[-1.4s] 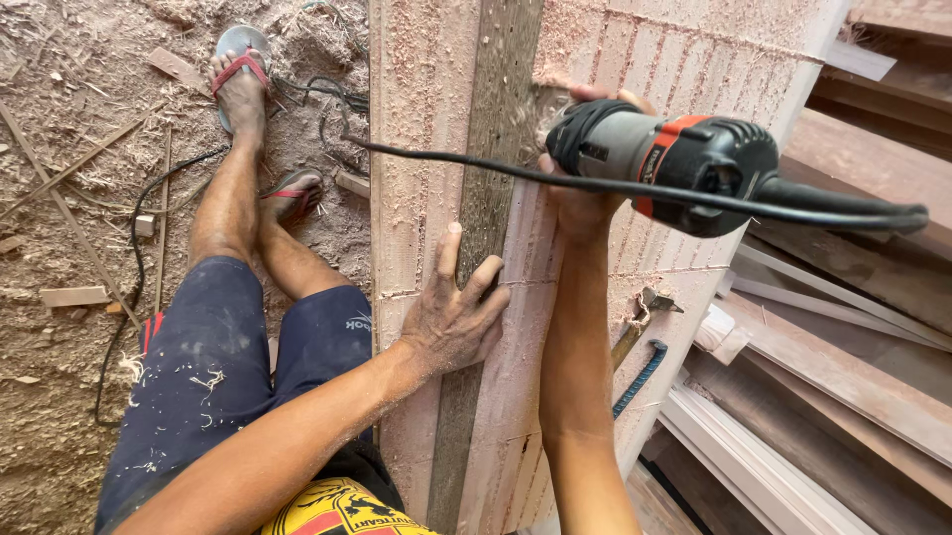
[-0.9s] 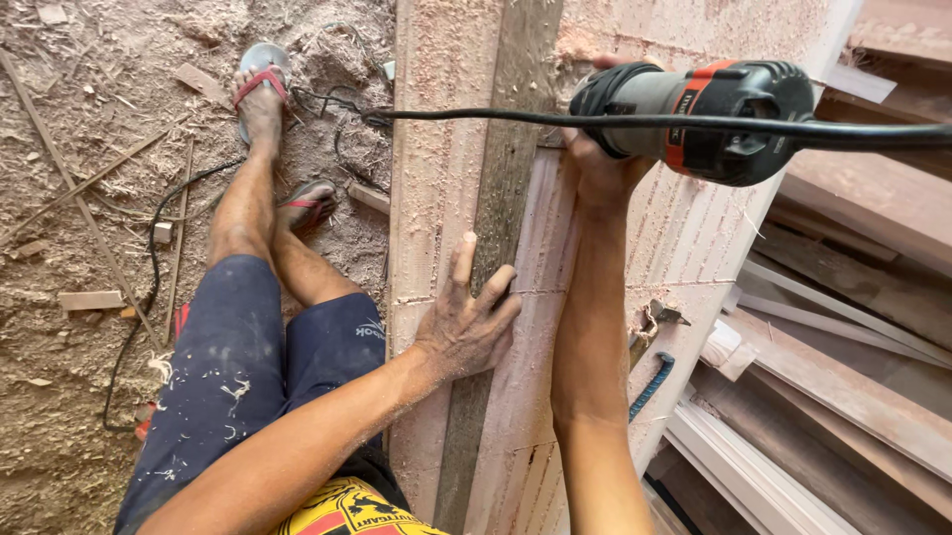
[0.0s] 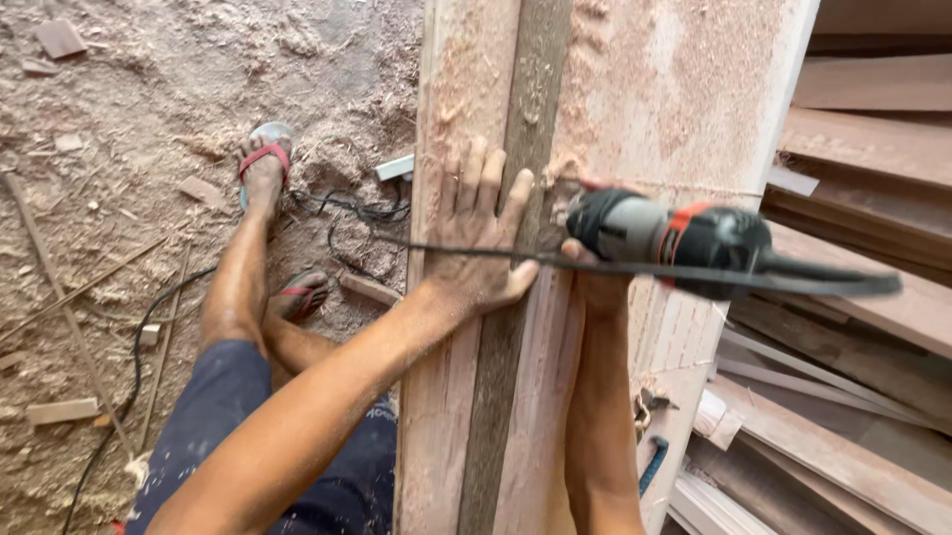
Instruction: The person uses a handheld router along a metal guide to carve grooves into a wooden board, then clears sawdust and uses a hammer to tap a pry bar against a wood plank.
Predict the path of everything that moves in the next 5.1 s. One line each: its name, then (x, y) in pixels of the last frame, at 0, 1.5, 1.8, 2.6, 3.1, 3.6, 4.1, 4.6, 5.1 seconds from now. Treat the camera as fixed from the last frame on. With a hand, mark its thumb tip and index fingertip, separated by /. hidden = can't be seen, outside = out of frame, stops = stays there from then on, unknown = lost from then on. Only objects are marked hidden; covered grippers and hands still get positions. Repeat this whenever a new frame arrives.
grey, black and orange corded trim router: (666, 239) (675, 190) (676, 184) (680, 173) (679, 172) (679, 157) (735, 141) (750, 281) (763, 7)
left hand: (536, 264)/(516, 175) (546, 204)/(548, 134) (545, 197)/(549, 131) (542, 186)/(546, 130) (537, 182)/(544, 134) (551, 189)/(538, 124) (510, 173)/(518, 108) (519, 177)/(534, 87) outside
right hand: (562, 238)/(617, 186) (567, 193)/(643, 142) (569, 185)/(647, 136) (574, 170)/(647, 125) (574, 167)/(648, 121) (569, 159)/(639, 110) (632, 137)/(701, 87) (679, 251)/(732, 234) outside

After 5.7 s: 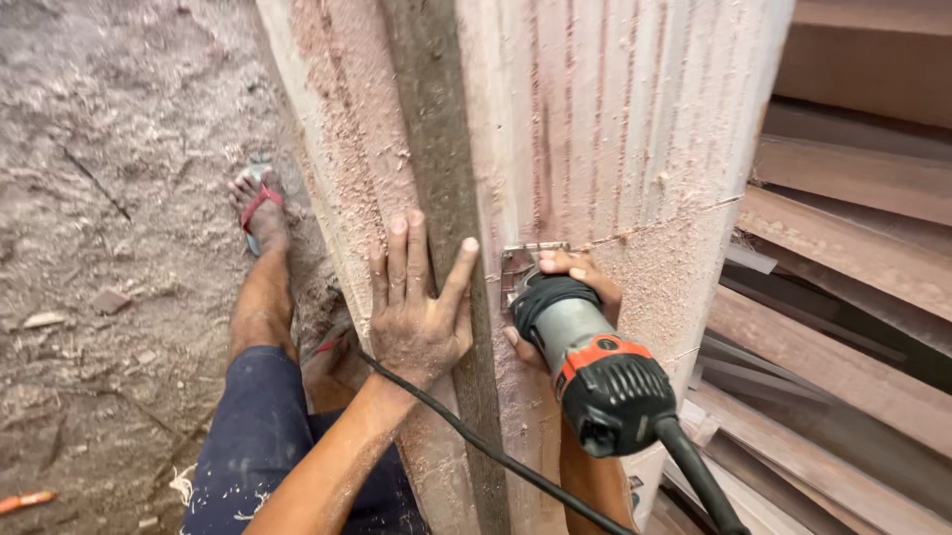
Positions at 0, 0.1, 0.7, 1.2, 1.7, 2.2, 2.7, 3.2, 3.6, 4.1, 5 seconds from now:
grey, black and orange corded trim router: (588, 357) (582, 356) (566, 358) (574, 347) (595, 340) (602, 319) (593, 274) (583, 240) (578, 202) (564, 143) (559, 28)
left hand: (460, 285)/(469, 239) (464, 285)/(470, 235) (480, 294)/(479, 241) (472, 290)/(474, 238) (494, 316)/(463, 232) stops
right hand: (505, 327)/(577, 273) (499, 327)/(566, 269) (482, 331)/(545, 273) (490, 328)/(550, 267) (496, 318)/(560, 262) (496, 300)/(565, 244) (490, 268)/(557, 205) (486, 254)/(546, 194) (486, 234)/(537, 183) (469, 162)/(510, 123) (463, 97)/(485, 80)

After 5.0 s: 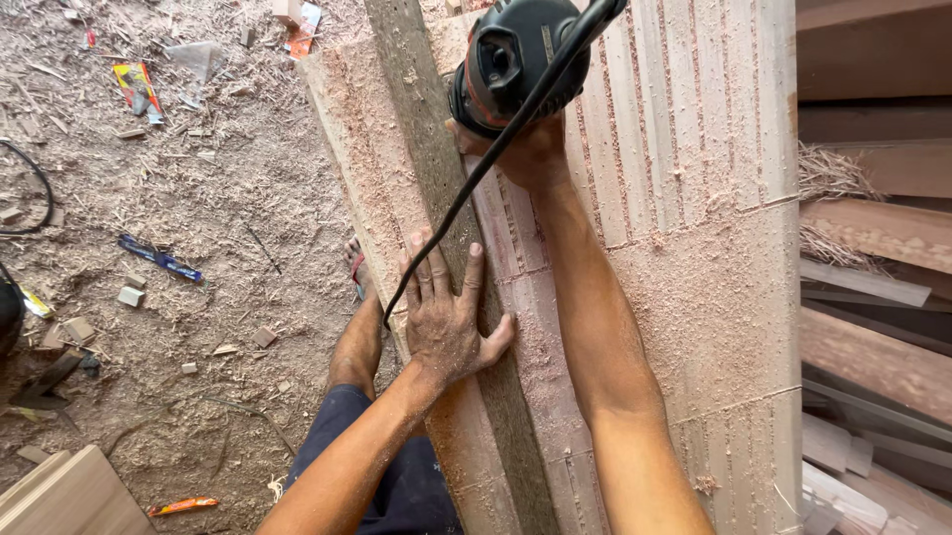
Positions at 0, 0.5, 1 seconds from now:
grey, black and orange corded trim router: (516, 67) (505, 24) outside
right hand: (452, 130)/(465, 114) (444, 92)/(458, 65) (435, 54)/(456, 15)

